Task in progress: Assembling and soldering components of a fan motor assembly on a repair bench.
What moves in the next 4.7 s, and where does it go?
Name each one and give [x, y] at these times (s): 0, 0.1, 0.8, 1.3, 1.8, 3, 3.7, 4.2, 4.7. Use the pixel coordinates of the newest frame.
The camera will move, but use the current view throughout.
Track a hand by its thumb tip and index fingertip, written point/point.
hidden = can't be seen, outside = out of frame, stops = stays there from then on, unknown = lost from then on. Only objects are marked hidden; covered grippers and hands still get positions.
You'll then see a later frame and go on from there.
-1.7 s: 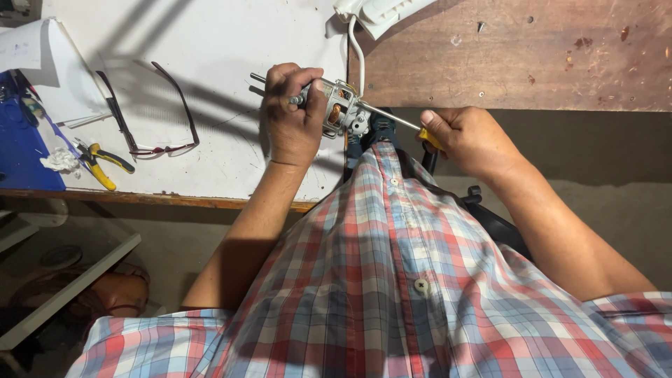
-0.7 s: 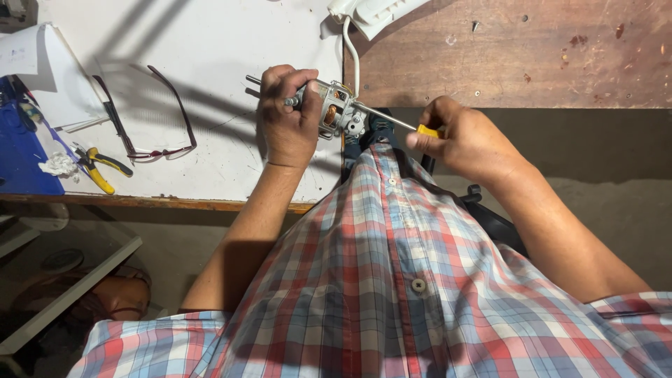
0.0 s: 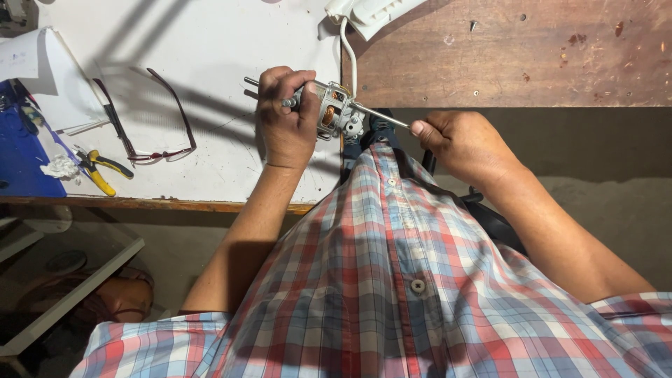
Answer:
metal fan motor: [328, 110] [328, 110] [328, 111] [329, 111] [329, 111] [325, 109] [325, 107] [317, 83] [319, 79]
yellow-handled screwdriver: [415, 128] [415, 129] [415, 128] [416, 128] [418, 128] [410, 125] [406, 135] [543, 42] [497, 21]
left hand: [308, 87]/[311, 76] [308, 87]/[311, 76] [309, 87]/[311, 76] [309, 87]/[311, 76] [309, 87]/[312, 76] [304, 87]/[307, 80] [298, 76]/[302, 75] [307, 17]/[309, 50] outside/[294, 24]
right hand: [413, 123]/[430, 153] [410, 129]/[416, 143] [412, 127]/[435, 149] [411, 131]/[433, 152] [412, 137]/[426, 140] [408, 122]/[386, 112] [387, 139]/[380, 135] [535, 53]/[548, 49] [478, 30]/[487, 7]

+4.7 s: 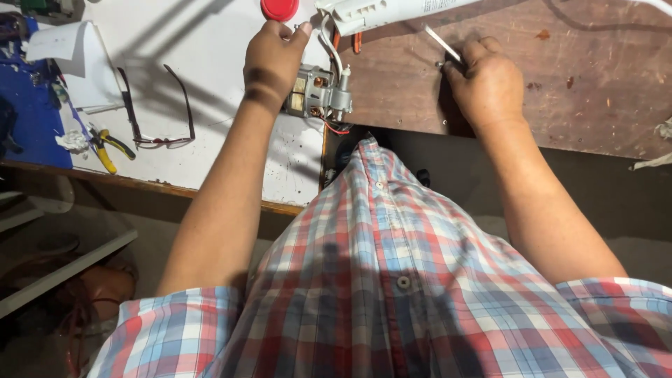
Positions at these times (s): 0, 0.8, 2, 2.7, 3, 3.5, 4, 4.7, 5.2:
yellow-handled screwdriver: [464, 63] [391, 124] [383, 160] [389, 143] [389, 136] [387, 129] stops
small metal screw: [440, 65] [372, 124] hidden hidden hidden hidden hidden hidden hidden
left hand: [306, 24]/[292, 44] [377, 127]/[376, 117] [324, 118]/[328, 122] [332, 110]/[339, 108] [334, 108]/[338, 112] [333, 105]/[340, 114] [309, 112]/[307, 107] [335, 113]/[335, 86] [347, 116]/[349, 101]
right hand: [447, 68]/[456, 50] [360, 126]/[369, 132] [381, 173]/[378, 158] [388, 160]/[387, 138] [392, 154]/[389, 134] [392, 145]/[390, 134] [391, 142]/[403, 118] [389, 125]/[398, 135] [384, 127]/[393, 134]

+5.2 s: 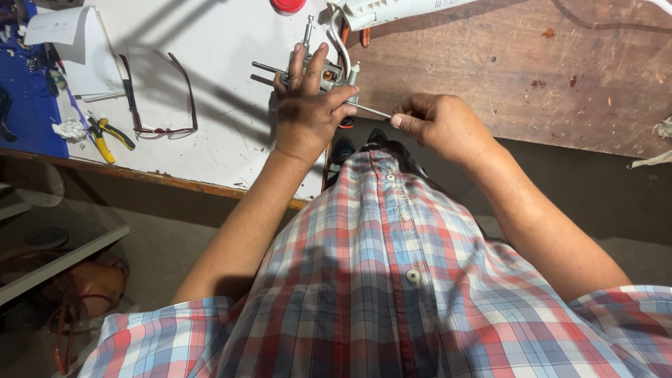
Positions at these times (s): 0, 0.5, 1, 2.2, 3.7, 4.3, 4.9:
yellow-handled screwdriver: [398, 119] [399, 120] [401, 117] [393, 124] [393, 125] [395, 121] [387, 130]
left hand: [353, 110]/[356, 95] [349, 103]/[346, 107] [345, 104]/[346, 104] [370, 119]/[363, 120] [374, 126]/[362, 120] [375, 119]/[365, 115] [377, 129]/[372, 114]
right hand: [393, 122]/[401, 128] [437, 129]/[441, 121] [439, 115]/[435, 116] [453, 123]/[433, 166] [457, 132]/[434, 162] [452, 127]/[437, 163] [397, 152]/[405, 128]

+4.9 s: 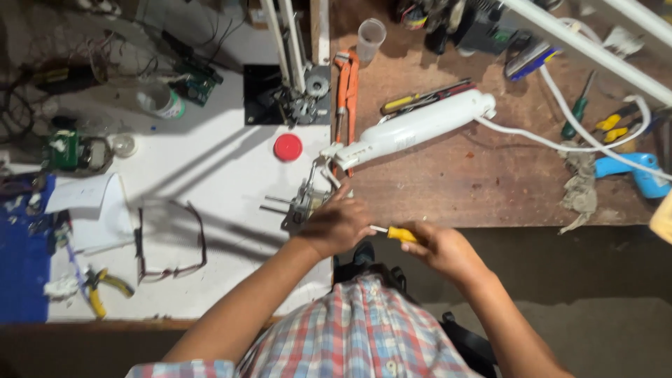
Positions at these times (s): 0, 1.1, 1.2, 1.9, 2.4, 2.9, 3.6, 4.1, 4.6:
metal fan motor: [310, 208] [320, 207] [319, 208] [320, 205] [319, 206] [319, 206] [319, 202] [328, 208] [268, 220]
yellow-handled screwdriver: [390, 232] [393, 222] [390, 220] [439, 170] [444, 179] stops
white plastic fan column with cord: [415, 126] [415, 126] [415, 126] [415, 126] [415, 126] [415, 126] [415, 126] [415, 126] [381, 145]
left hand: [375, 233]/[368, 222] [347, 229]/[347, 191] [348, 225]/[348, 192] [305, 217]/[292, 196] [324, 241]/[312, 233] [320, 228]/[297, 228] [308, 225]/[322, 181] [309, 224]/[323, 189] [243, 244]/[261, 193]
right hand: [400, 248]/[399, 228] [391, 226]/[385, 218] [391, 226]/[386, 215] [446, 187]/[441, 172] [429, 237]/[423, 218] [455, 237]/[447, 224] [395, 213]/[390, 201] [350, 240]/[363, 236] [282, 255]/[293, 252]

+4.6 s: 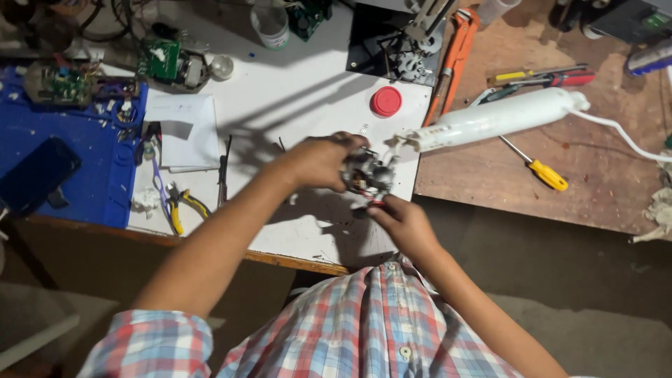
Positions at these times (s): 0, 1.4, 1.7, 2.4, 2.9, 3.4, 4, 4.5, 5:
metal fan motor: [364, 173] [299, 180] [292, 170] [294, 176] stops
white plastic fan column with cord: [494, 119] [446, 169] [439, 160] stops
yellow and blue soldering iron: hidden hidden hidden hidden hidden hidden [333, 129] [428, 158] [426, 145]
left hand: [342, 192]/[364, 144] [288, 177]/[313, 167] [327, 192]/[334, 174] [249, 214]/[250, 194] [167, 232]/[175, 215] [153, 260]/[158, 244] [174, 228]/[186, 213] [351, 214]/[350, 197] [365, 191]/[355, 189]
right hand: [369, 210]/[375, 210] [414, 187]/[399, 169] [414, 184]/[399, 152] [356, 138]/[351, 107] outside outside [341, 98]/[351, 98] [457, 143]/[446, 149] [449, 134]/[432, 138]

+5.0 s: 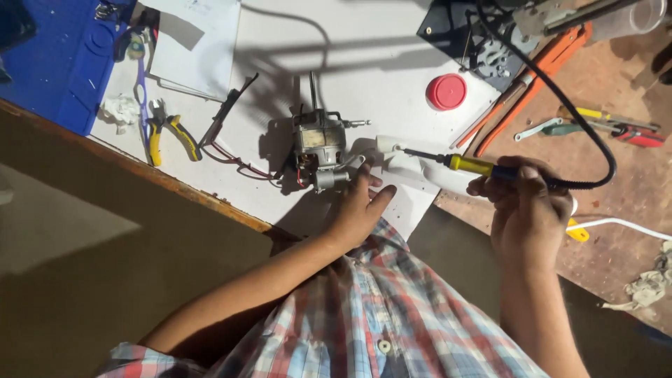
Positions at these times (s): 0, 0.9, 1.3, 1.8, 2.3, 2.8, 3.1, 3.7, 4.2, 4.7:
yellow and blue soldering iron: [491, 170] [484, 161] [467, 163] [462, 215] [458, 262] [441, 260] [441, 244] [498, 184] [482, 165] [474, 134]
swing-arm magnifier lamp: hidden hidden outside outside outside outside outside [106, 322] [106, 322] hidden
left hand: [391, 189]/[377, 180] [394, 179]/[379, 175] outside outside outside outside outside [41, 324]/[76, 363] [387, 215]/[368, 190] [430, 176]/[379, 149]
right hand: [526, 169]/[503, 166] [523, 144]/[497, 146] [486, 154]/[471, 162] [529, 175]/[503, 190] [466, 251]/[457, 253] [451, 250]/[435, 249] [461, 236]/[440, 235] [537, 170]/[512, 172] [503, 161]/[499, 158] [494, 128]/[483, 125]

